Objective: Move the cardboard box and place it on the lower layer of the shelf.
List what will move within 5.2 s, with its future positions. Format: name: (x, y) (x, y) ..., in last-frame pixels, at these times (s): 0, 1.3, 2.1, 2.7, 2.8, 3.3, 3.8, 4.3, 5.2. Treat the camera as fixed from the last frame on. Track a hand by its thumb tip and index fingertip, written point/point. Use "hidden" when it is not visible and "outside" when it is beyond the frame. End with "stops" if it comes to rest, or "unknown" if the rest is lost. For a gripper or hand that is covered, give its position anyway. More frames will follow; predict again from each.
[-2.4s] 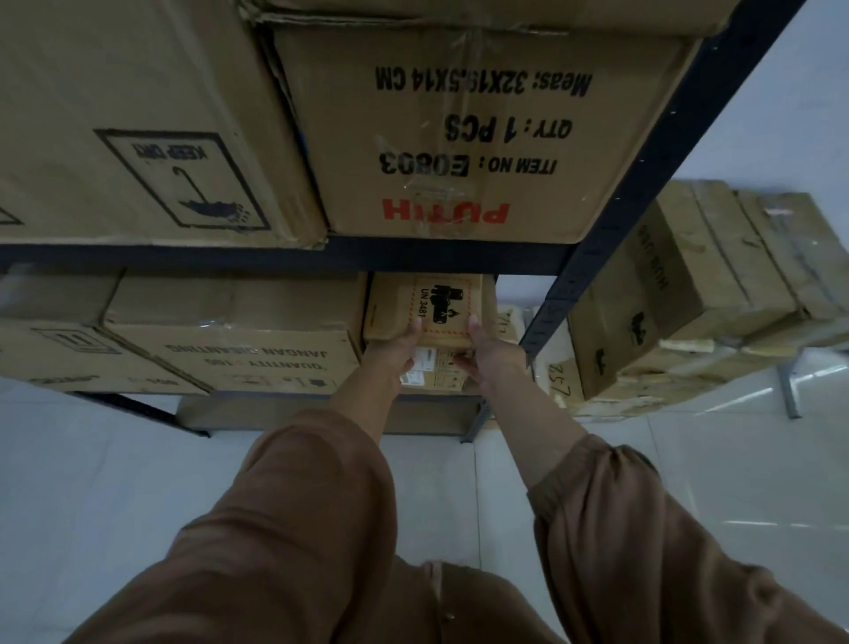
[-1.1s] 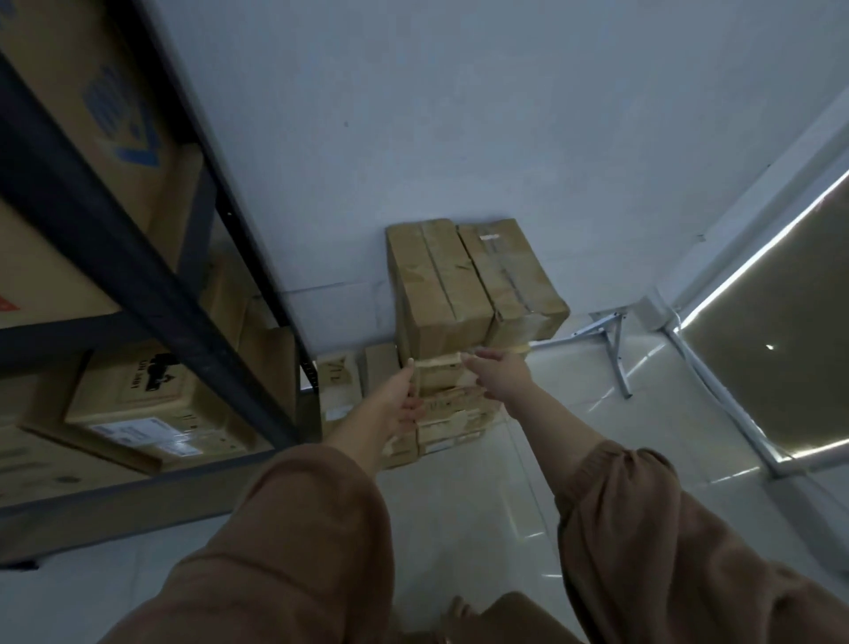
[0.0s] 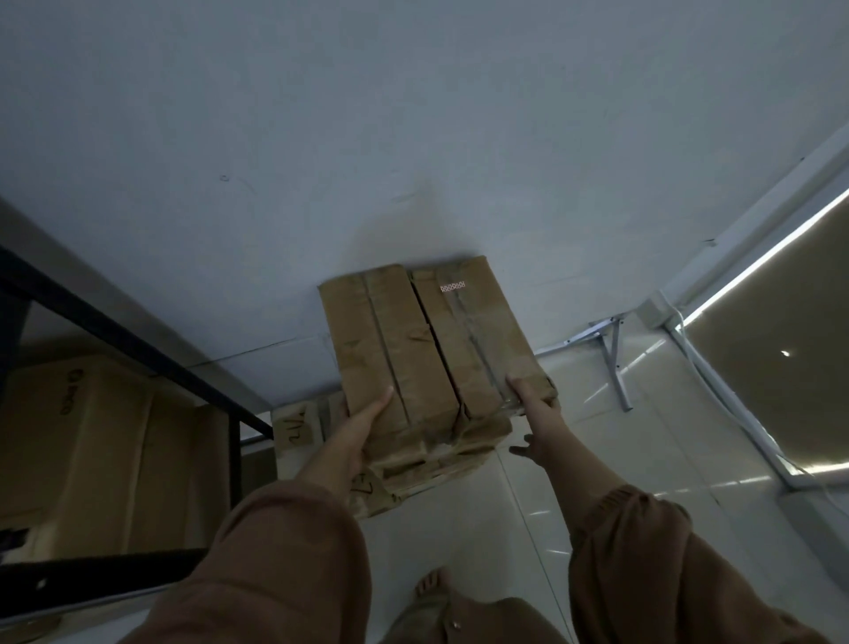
narrow taped brown box: (387, 356) (353, 541) outside outside outside outside outside outside outside
worn taped box with small sticker: (480, 339) (515, 520) outside outside outside outside outside outside hidden
left hand: (398, 387)/(372, 398) outside unknown
right hand: (506, 379)/(544, 392) (579, 578)/(603, 546) outside outside outside outside outside outside unknown

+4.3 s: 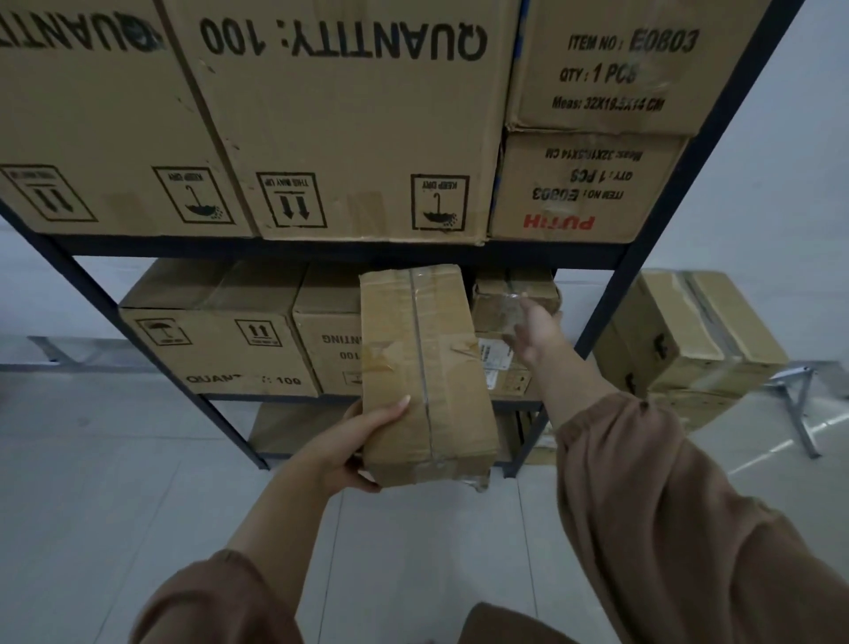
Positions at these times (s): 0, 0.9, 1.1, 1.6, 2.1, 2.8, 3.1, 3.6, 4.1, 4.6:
narrow taped brown box: (424, 374) (486, 391) (537, 393) hidden hidden hidden hidden hidden hidden hidden
left hand: (415, 406)/(384, 406) (437, 384)/(426, 405) (435, 356)/(432, 374) unknown
right hand: (515, 296)/(555, 310) (532, 348)/(513, 352) (588, 315)/(555, 325) unknown

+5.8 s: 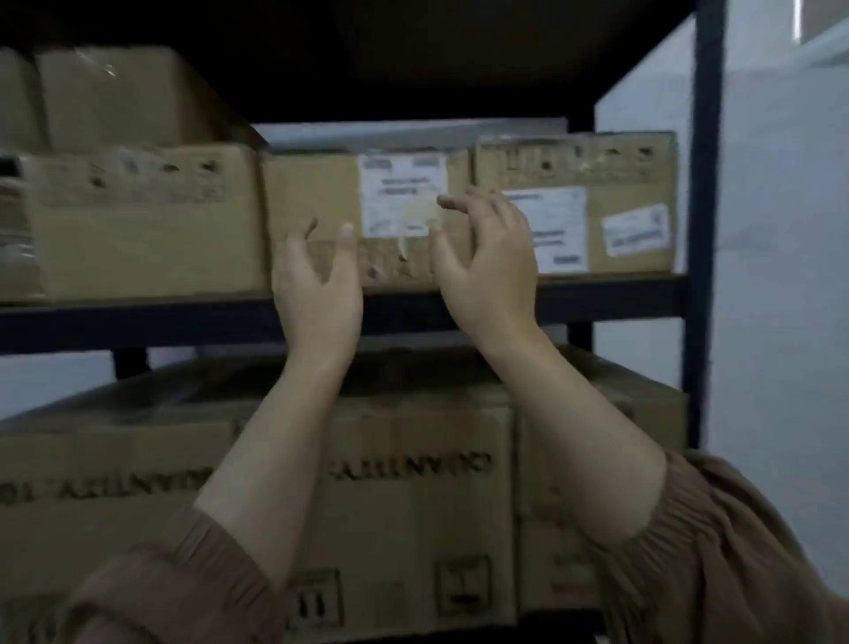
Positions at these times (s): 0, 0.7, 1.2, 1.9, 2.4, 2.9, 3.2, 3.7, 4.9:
left hand: (341, 222)/(315, 213) outside (815, 630)/outside outside outside outside outside outside outside
right hand: (439, 226)/(442, 200) outside outside outside outside outside outside outside outside

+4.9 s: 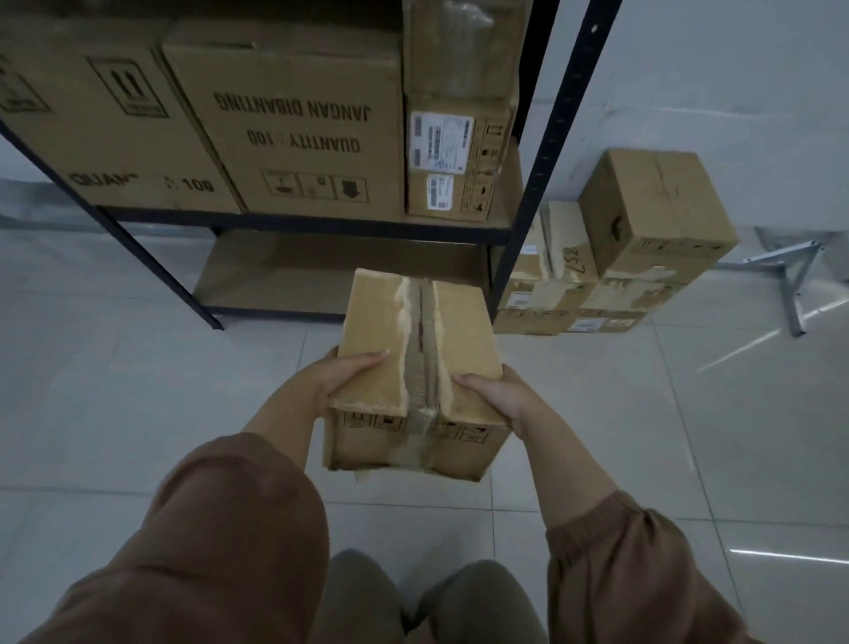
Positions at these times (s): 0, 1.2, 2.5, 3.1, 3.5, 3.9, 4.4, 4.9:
box with torn center seam: (418, 372) (431, 308) (438, 275) stops
peeled box marked 857: (550, 259) (550, 259) (550, 259) (550, 259) (550, 259) (548, 254) (552, 283) (552, 340)
left hand: (390, 351)/(365, 354) (408, 302)/(394, 292) (416, 292)/(400, 284) (461, 311)/(453, 314) (539, 294)/(517, 295) (533, 264)/(515, 284) (528, 300)/(494, 310) (528, 335)/(506, 323)
right hand: (451, 372)/(481, 371) (457, 306)/(475, 299) (468, 288)/(468, 297) (490, 315)/(496, 326) (578, 283)/(585, 300) (583, 275)/(597, 285) (591, 303)/(603, 314) (607, 357)/(603, 368)

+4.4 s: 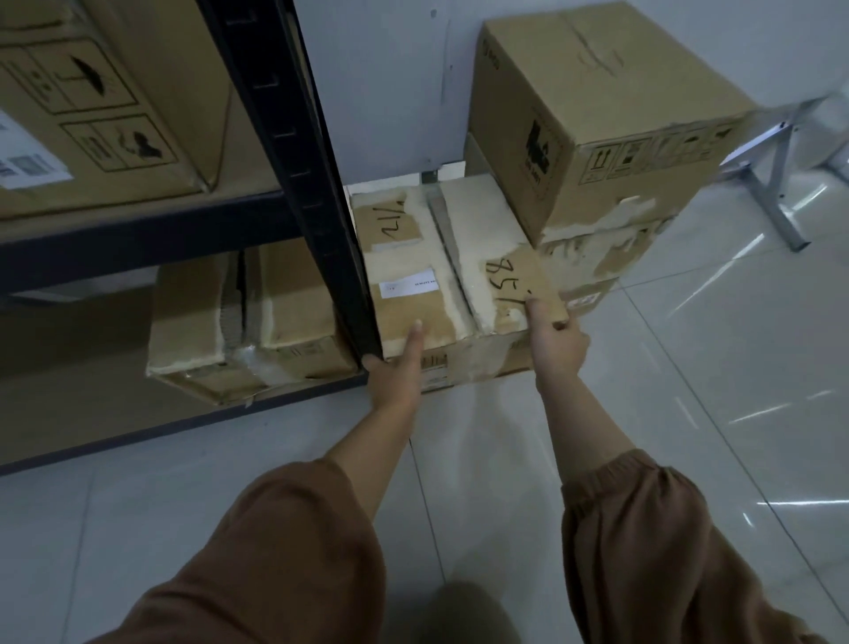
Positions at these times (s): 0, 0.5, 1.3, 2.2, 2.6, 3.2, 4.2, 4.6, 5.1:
peeled box marked 857: (454, 279) (475, 410) outside outside (20, 452) (66, 365) (86, 347) stops
left hand: (418, 323)/(374, 353) (419, 419)/(381, 390) outside outside outside (85, 401)/(17, 418) (269, 399)/(279, 404) (466, 315)/(474, 334) (588, 69)/(529, 127)
right hand: (532, 296)/(557, 305) (597, 410)/(595, 430) (327, 628)/(364, 627) (52, 568)/(94, 526) (100, 494)/(125, 450) (127, 391)/(128, 358) (323, 378)/(333, 362) (514, 275)/(519, 269) (685, 77)/(718, 61)

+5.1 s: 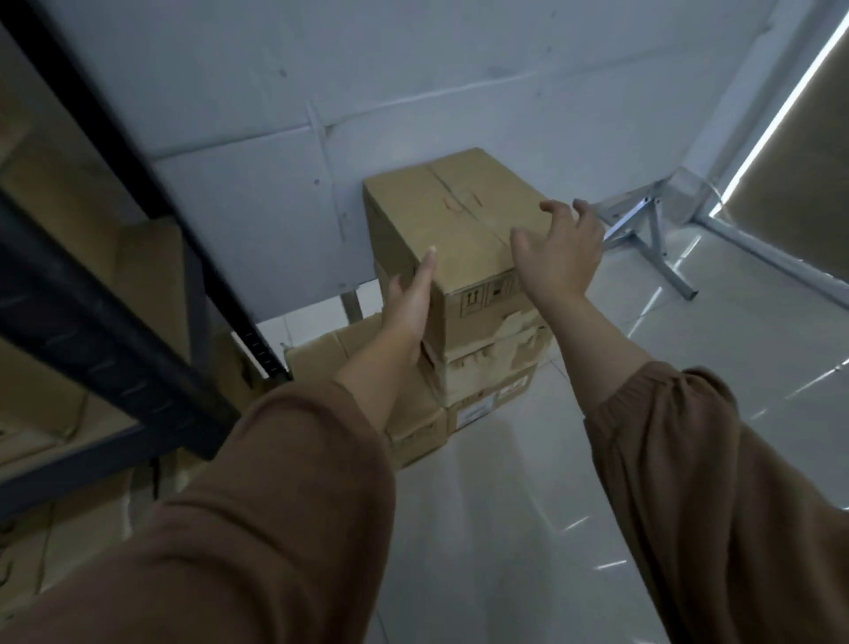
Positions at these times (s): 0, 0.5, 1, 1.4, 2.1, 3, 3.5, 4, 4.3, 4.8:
box with red handwritten mark: (464, 246) (468, 263) (471, 276) (483, 344) outside outside outside outside outside outside
left hand: (435, 241)/(410, 272) (402, 246)/(394, 264) (427, 266)/(399, 250) (432, 359)/(392, 316) outside outside outside outside outside outside
right hand: (520, 229)/(546, 210) (518, 230)/(556, 256) (521, 238)/(551, 244) (543, 319)/(585, 326) outside outside outside outside outside outside

